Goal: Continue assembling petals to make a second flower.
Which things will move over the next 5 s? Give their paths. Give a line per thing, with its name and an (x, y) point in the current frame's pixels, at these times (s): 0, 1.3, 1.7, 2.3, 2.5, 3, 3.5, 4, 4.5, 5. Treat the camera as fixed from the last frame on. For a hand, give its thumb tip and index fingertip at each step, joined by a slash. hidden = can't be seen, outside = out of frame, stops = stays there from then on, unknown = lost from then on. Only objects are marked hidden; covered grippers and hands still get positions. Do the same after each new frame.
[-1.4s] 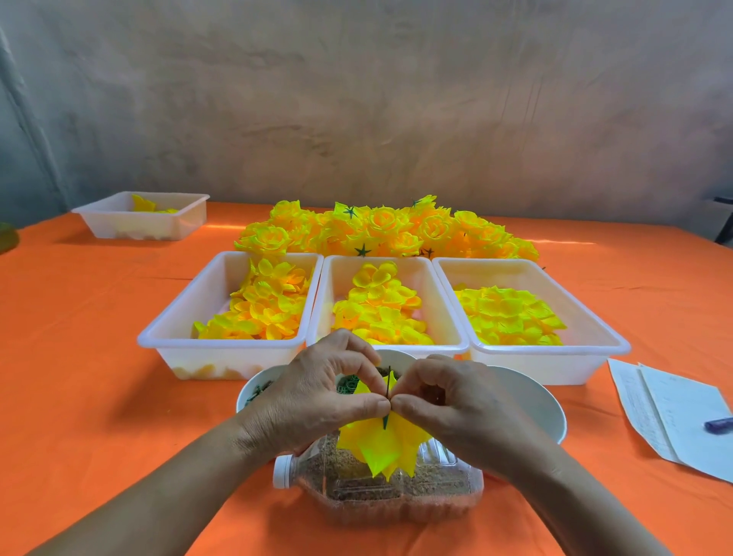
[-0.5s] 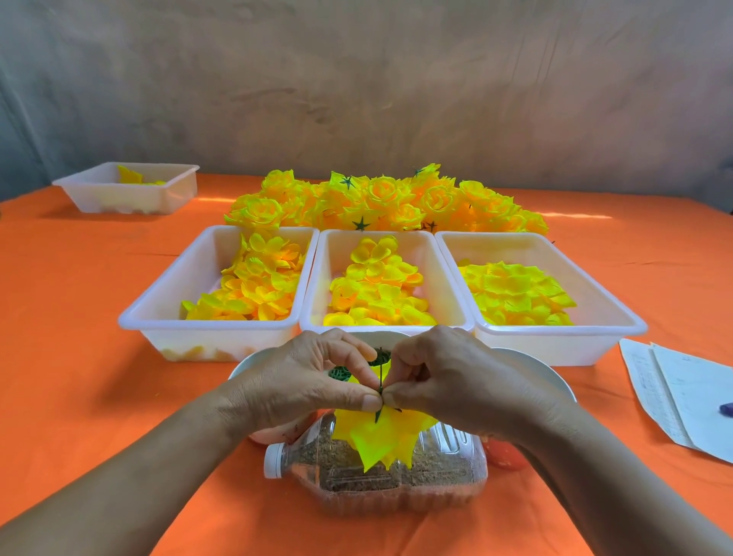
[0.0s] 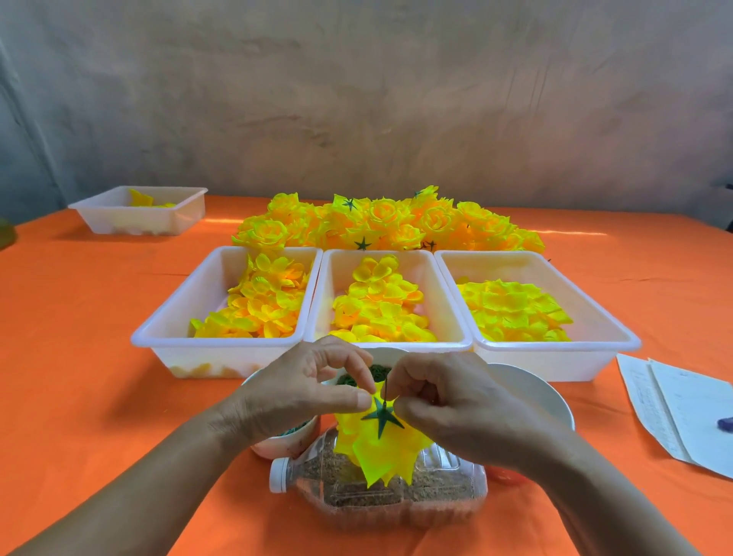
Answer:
yellow artificial rose: (383, 438) (384, 444) (384, 445) (381, 445) (383, 443) (375, 437) (378, 420) (398, 249) (447, 262) (485, 279)
left hand: (371, 403)/(376, 392) (381, 415)/(376, 403) (380, 416)/(377, 405) (367, 409)/(370, 399) (379, 416)/(374, 406) (341, 367)/(347, 365) (322, 359)/(322, 339) (346, 316)/(350, 312) (432, 272)/(426, 254) (477, 253)/(484, 240)
right hand: (398, 397)/(392, 411) (386, 408)/(384, 409) (384, 409)/(386, 408) (383, 406)/(384, 405) (386, 409)/(388, 409) (374, 417)/(384, 420) (379, 381)/(376, 382) (411, 254)/(403, 241) (432, 262)/(407, 252) (471, 288)/(456, 264)

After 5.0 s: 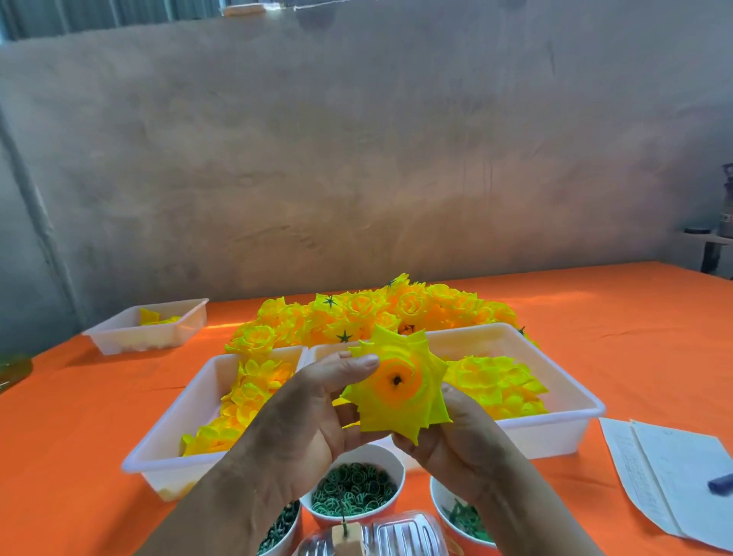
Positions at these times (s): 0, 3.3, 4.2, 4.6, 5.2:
yellow artificial rose: (396, 382) hidden (371, 380) (375, 390) (371, 390)

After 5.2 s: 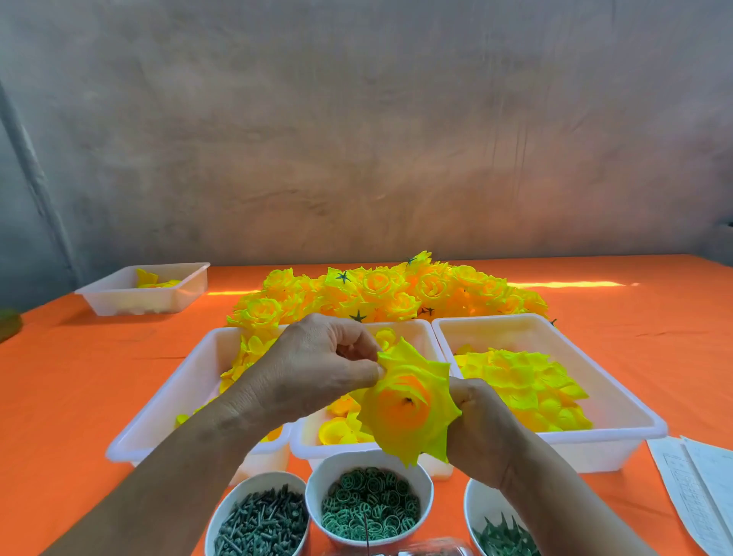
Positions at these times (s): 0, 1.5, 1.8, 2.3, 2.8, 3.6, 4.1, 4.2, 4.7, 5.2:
yellow artificial rose: (409, 401) (429, 375) (423, 375) (441, 379) (440, 377) (428, 360) (428, 347) (426, 345) (419, 345) (416, 349)
left hand: (384, 369)/(383, 369) (402, 353)/(388, 362) (381, 361)/(379, 360) (399, 356)/(396, 351) (390, 359)/(384, 363) (380, 364)/(381, 364) (387, 347)/(394, 360) (407, 361)/(410, 372) (400, 366)/(401, 363) (391, 364)/(384, 356)
right hand: (413, 404)/(382, 396) (432, 367)/(399, 366) (436, 377)/(406, 375) (448, 371)/(419, 370) (451, 384)/(414, 364) (424, 384)/(411, 381) (426, 364)/(423, 368) (427, 361)/(422, 367) (421, 359)/(419, 362) (426, 362)/(414, 359)

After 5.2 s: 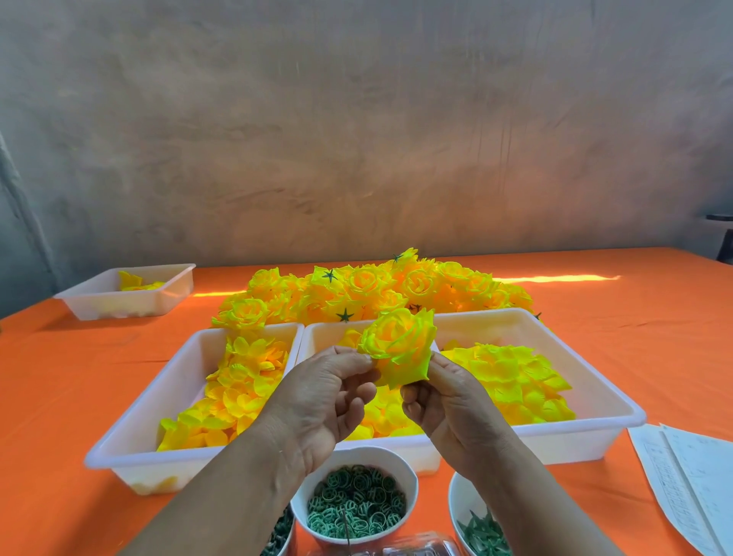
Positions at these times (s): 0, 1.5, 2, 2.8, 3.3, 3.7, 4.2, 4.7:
yellow artificial rose: (399, 345) (405, 364) (397, 344) (384, 363) (417, 360) (418, 382) (409, 390) (364, 397)
left hand: (374, 361)/(366, 353) (372, 369)/(365, 361) (413, 373)/(392, 356) (356, 348)/(359, 355) (353, 331)/(374, 365) (382, 365)/(397, 361) (364, 371)/(379, 365) (331, 388)/(333, 388)
right hand: (408, 358)/(397, 355) (404, 379)/(401, 369) (409, 361)/(416, 370) (412, 360)/(417, 378) (418, 388)/(394, 384) (415, 369)/(395, 377) (418, 384)/(390, 379) (363, 373)/(338, 380)

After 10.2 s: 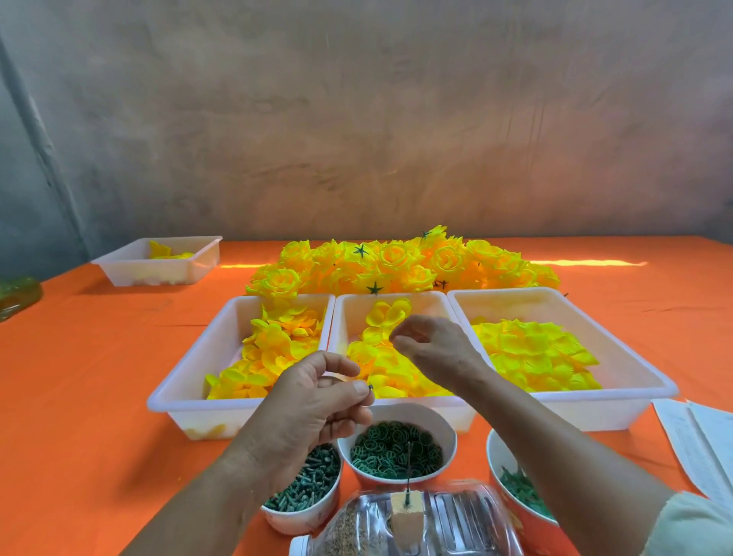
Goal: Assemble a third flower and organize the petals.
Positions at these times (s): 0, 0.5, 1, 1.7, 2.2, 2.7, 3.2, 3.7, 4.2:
small green plastic pin: (370, 389) hidden hidden hidden (348, 406) hidden hidden hidden hidden
left hand: (364, 385)/(357, 371) (379, 391)/(376, 368) (393, 409)/(397, 377) (389, 392)/(383, 387) (344, 390)/(344, 400) (318, 432)/(316, 430) (321, 453)/(327, 454) (299, 463)/(310, 468) (329, 454)/(319, 416)
right hand: (397, 337)/(390, 341) (389, 395)/(392, 392) (403, 416)/(391, 409) (391, 395)/(379, 392) (406, 361)/(403, 357) (406, 380)/(440, 398) (405, 382)/(433, 397) (405, 386)/(434, 402) (412, 395)/(416, 390)

